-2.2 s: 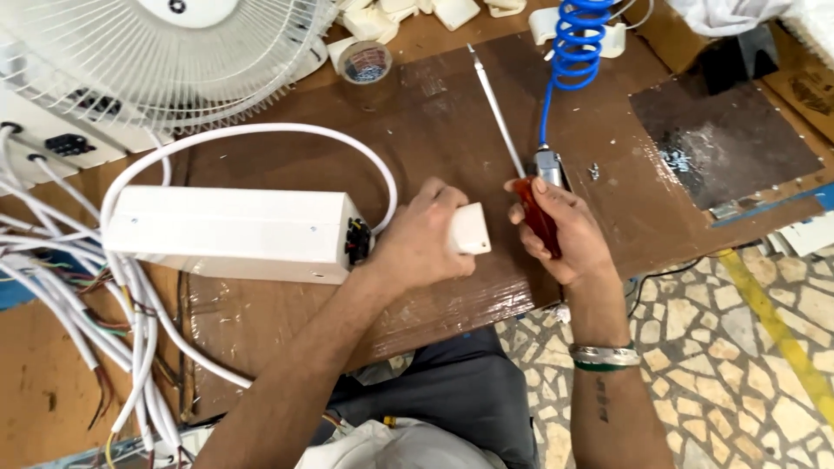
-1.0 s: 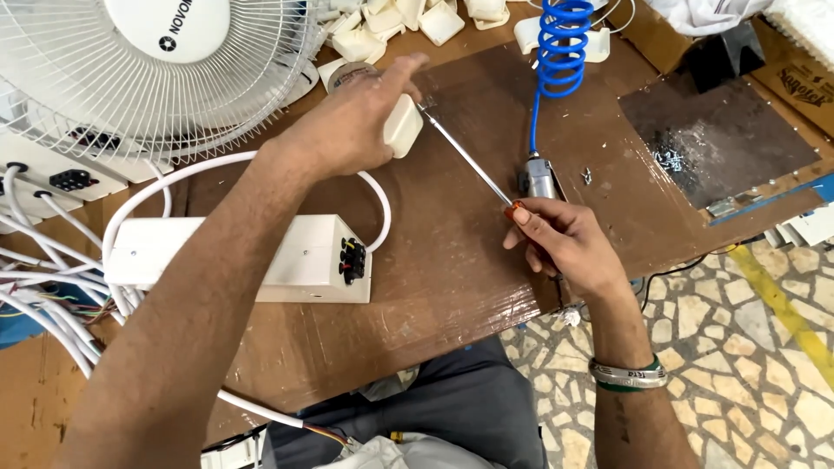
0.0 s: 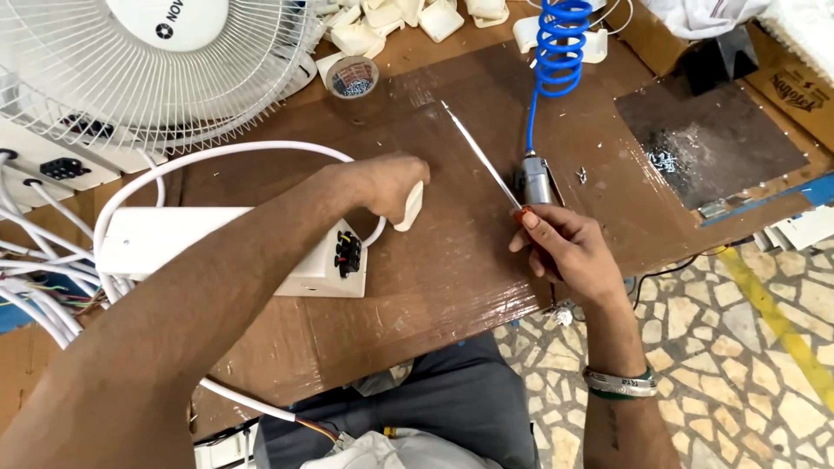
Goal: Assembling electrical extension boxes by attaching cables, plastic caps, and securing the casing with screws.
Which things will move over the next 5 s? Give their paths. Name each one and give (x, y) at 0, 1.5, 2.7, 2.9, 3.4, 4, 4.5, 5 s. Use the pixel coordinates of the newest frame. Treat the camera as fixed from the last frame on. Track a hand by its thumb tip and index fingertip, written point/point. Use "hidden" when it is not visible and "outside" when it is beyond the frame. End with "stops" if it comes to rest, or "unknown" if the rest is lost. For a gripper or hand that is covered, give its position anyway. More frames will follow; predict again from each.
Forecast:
white extension box with cable: (232, 248) (232, 248) (204, 266) (201, 269) (194, 276) (197, 277) (190, 274) (191, 282)
white plastic cap: (410, 206) (414, 157) (342, 264) (338, 270) (330, 277) (333, 278) (325, 276) (331, 282)
red-handled screwdriver: (508, 194) (510, 212) (462, 255) (457, 256) (445, 256) (444, 256) (441, 255) (455, 273)
left hand: (396, 221)/(419, 195) (398, 187)/(419, 125) (332, 296)/(350, 216) (331, 295)/(344, 215) (317, 297)/(337, 231) (321, 300)/(340, 226) (323, 298)/(329, 225) (331, 299)/(336, 225)
right hand: (531, 215)/(520, 213) (530, 228)/(522, 218) (498, 276)/(482, 253) (496, 275)/(478, 254) (481, 274)/(463, 254) (479, 270)/(466, 251) (485, 276)/(480, 254) (487, 286)/(475, 281)

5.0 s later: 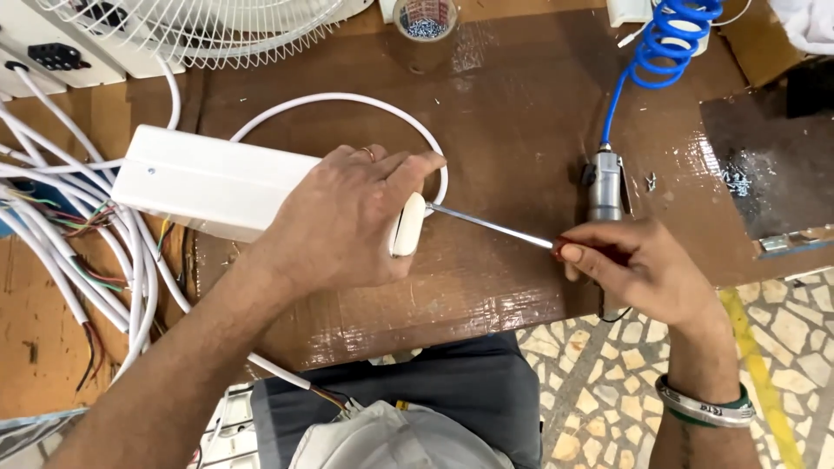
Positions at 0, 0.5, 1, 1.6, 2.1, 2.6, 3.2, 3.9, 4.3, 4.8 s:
white extension box with cable: (254, 194) (255, 195) (255, 200) (259, 197) (255, 193) (267, 193) (259, 192) (260, 195) (254, 203) (280, 177)
white plastic cap: (409, 224) (402, 228) (403, 229) (407, 227) (407, 230) (415, 219) (409, 222) (408, 224) (406, 234) (418, 206)
red-handled screwdriver: (534, 240) (539, 233) (541, 227) (536, 238) (537, 238) (534, 232) (530, 217) (568, 215) (521, 236) (510, 251)
left hand: (401, 242)/(431, 162) (411, 254)/(430, 164) (406, 253)/(427, 169) (406, 252)/(429, 160) (406, 250)/(434, 156) (411, 239)/(433, 154) (404, 236)/(429, 157) (402, 240)/(436, 156) (380, 271)/(385, 152) (385, 221)/(410, 132)
right hand: (569, 260)/(555, 253) (565, 261)/(579, 232) (565, 244)/(582, 218) (559, 266)/(571, 240) (580, 247)/(566, 272) (553, 261)/(555, 229) (556, 233)/(559, 208) (582, 258)/(574, 245) (503, 279)/(503, 275) (490, 279)/(489, 275)

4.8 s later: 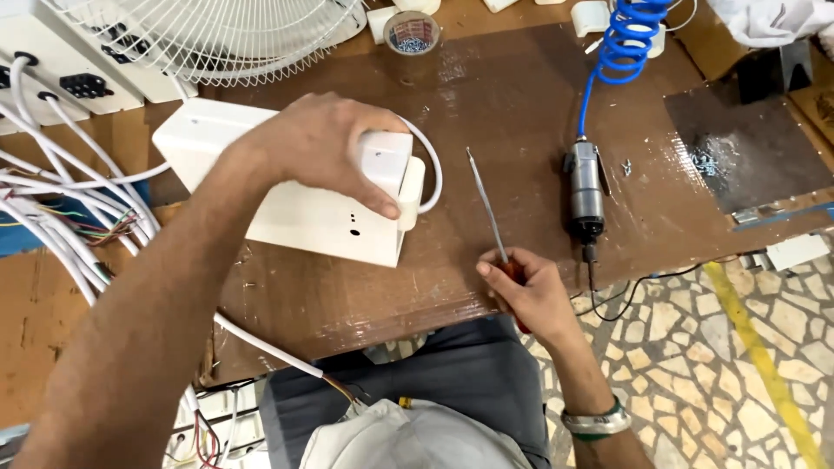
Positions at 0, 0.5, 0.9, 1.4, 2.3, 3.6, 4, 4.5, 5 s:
white extension box with cable: (287, 179) (336, 184) (351, 176) (326, 174) (326, 174) (326, 174) (326, 174) (326, 174) (322, 180)
white plastic cap: (410, 193) (440, 198) (441, 192) (441, 192) (441, 192) (441, 192) (441, 192) (441, 192) (425, 202)
red-handled screwdriver: (499, 244) (622, 199) (649, 144) (638, 142) (513, 196) (469, 235) (465, 234) (469, 217) (520, 211)
left hand: (382, 218)/(399, 138) (437, 178)/(419, 156) (424, 160)/(415, 128) (401, 199)/(391, 175) (436, 249)/(442, 219) (399, 179)/(408, 178) (400, 170)/(411, 171) (379, 131)/(392, 124) (411, 245)/(429, 181)
right hand: (483, 271)/(482, 267) (582, 231)/(588, 229) (634, 175)/(646, 176) (631, 174)/(643, 182) (476, 239)/(482, 229) (478, 264)/(470, 263) (471, 260)/(464, 274) (485, 264)/(484, 228) (540, 252)/(536, 224)

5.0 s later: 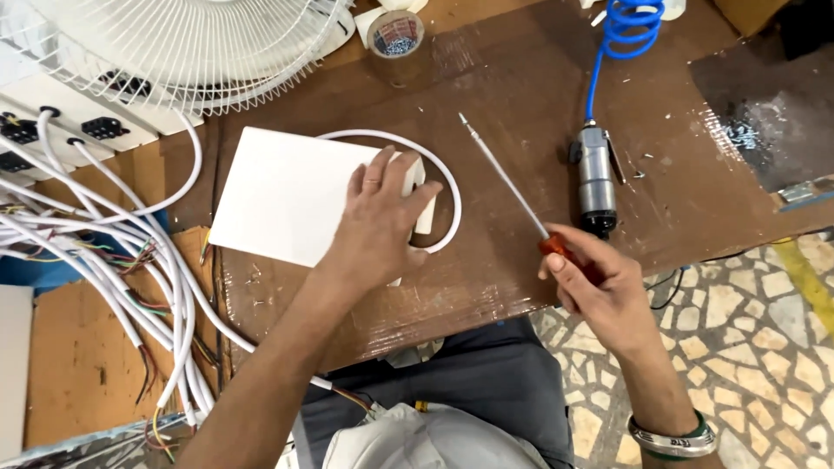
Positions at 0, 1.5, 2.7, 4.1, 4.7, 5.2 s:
white extension box with cable: (314, 203) (311, 203) (316, 204) (293, 214) (292, 218) (284, 204)
white plastic cap: (425, 215) (416, 207) (415, 207) (406, 222) (408, 230) (395, 229)
red-handled screwdriver: (532, 215) (513, 253) (507, 257) (515, 255) (513, 263) (505, 265)
left hand: (420, 255)/(433, 187) (417, 241)/(422, 190) (422, 242)/(421, 190) (425, 201)/(418, 178) (431, 204)/(422, 182) (427, 199)/(419, 179)
right hand: (556, 258)/(550, 227) (553, 287)/(533, 252) (542, 288)/(524, 254) (550, 274)/(553, 251) (540, 284)/(547, 263) (526, 291)/(531, 270)

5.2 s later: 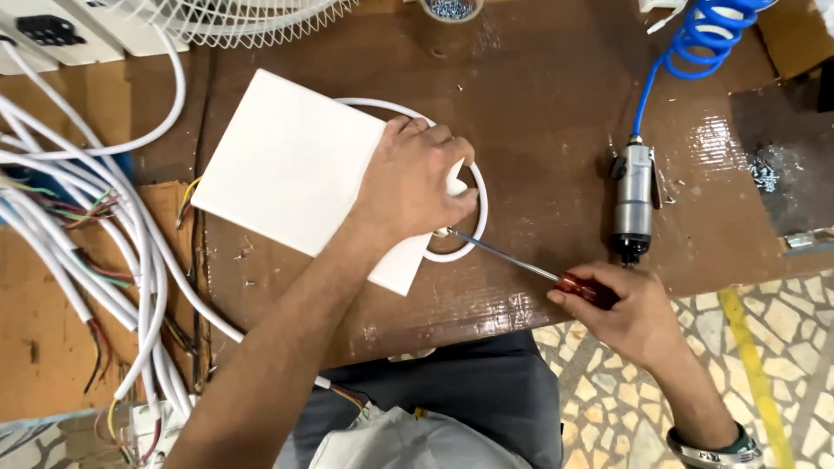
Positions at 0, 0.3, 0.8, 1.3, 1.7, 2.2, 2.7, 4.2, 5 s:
white extension box with cable: (322, 180) (335, 195) (329, 190) (353, 195) (352, 192) (312, 209) stops
white plastic cap: (446, 225) (445, 228) (443, 232) (463, 226) (458, 233) (410, 247) (413, 251) (414, 247) (411, 259)
red-handled screwdriver: (537, 270) (539, 290) (530, 278) (541, 273) (533, 290) (480, 325) (479, 349) (482, 349) (490, 340)
left hand: (470, 188)/(463, 163) (470, 200)/(462, 175) (466, 196)/(460, 168) (484, 194)/(483, 169) (482, 206)/(485, 183) (332, 137)/(277, 103) (298, 128)/(234, 113) (293, 120)/(227, 102) (429, 236)/(403, 193)
right hand: (556, 301)/(564, 280) (552, 318)/(559, 289) (563, 306)/(570, 281) (569, 310)/(581, 292) (557, 294)/(556, 312) (507, 356)/(527, 339) (501, 380)/(501, 370) (497, 378)/(506, 363) (514, 343)/(510, 348)

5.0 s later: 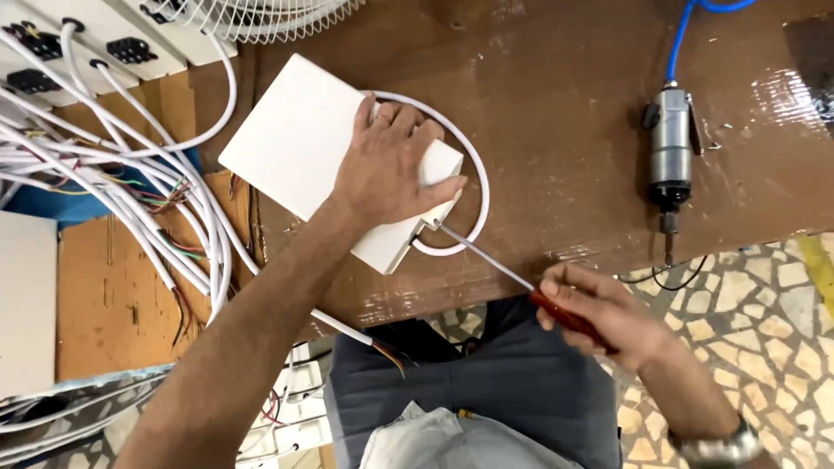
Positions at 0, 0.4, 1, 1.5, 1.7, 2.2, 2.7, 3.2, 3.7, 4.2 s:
red-handled screwdriver: (524, 283) (516, 274) (513, 271) (541, 255) (531, 251) (520, 244) (512, 261) (511, 262) (515, 265) (515, 270)
left hand: (457, 184)/(431, 145) (454, 181)/(430, 142) (451, 178)/(426, 141) (452, 174)/(431, 137) (451, 172)/(432, 135) (449, 172)/(430, 135) (443, 185)/(429, 146) (441, 188)/(428, 147) (443, 190)/(430, 148) (436, 180)/(429, 150)
right hand: (548, 282)/(545, 291) (533, 304)/(548, 282) (526, 297)/(540, 272) (557, 284)/(568, 265) (540, 282)/(551, 262) (528, 284)/(546, 255) (519, 286)/(537, 266) (525, 298)/(548, 281) (542, 282)/(545, 289) (542, 278)/(537, 295)

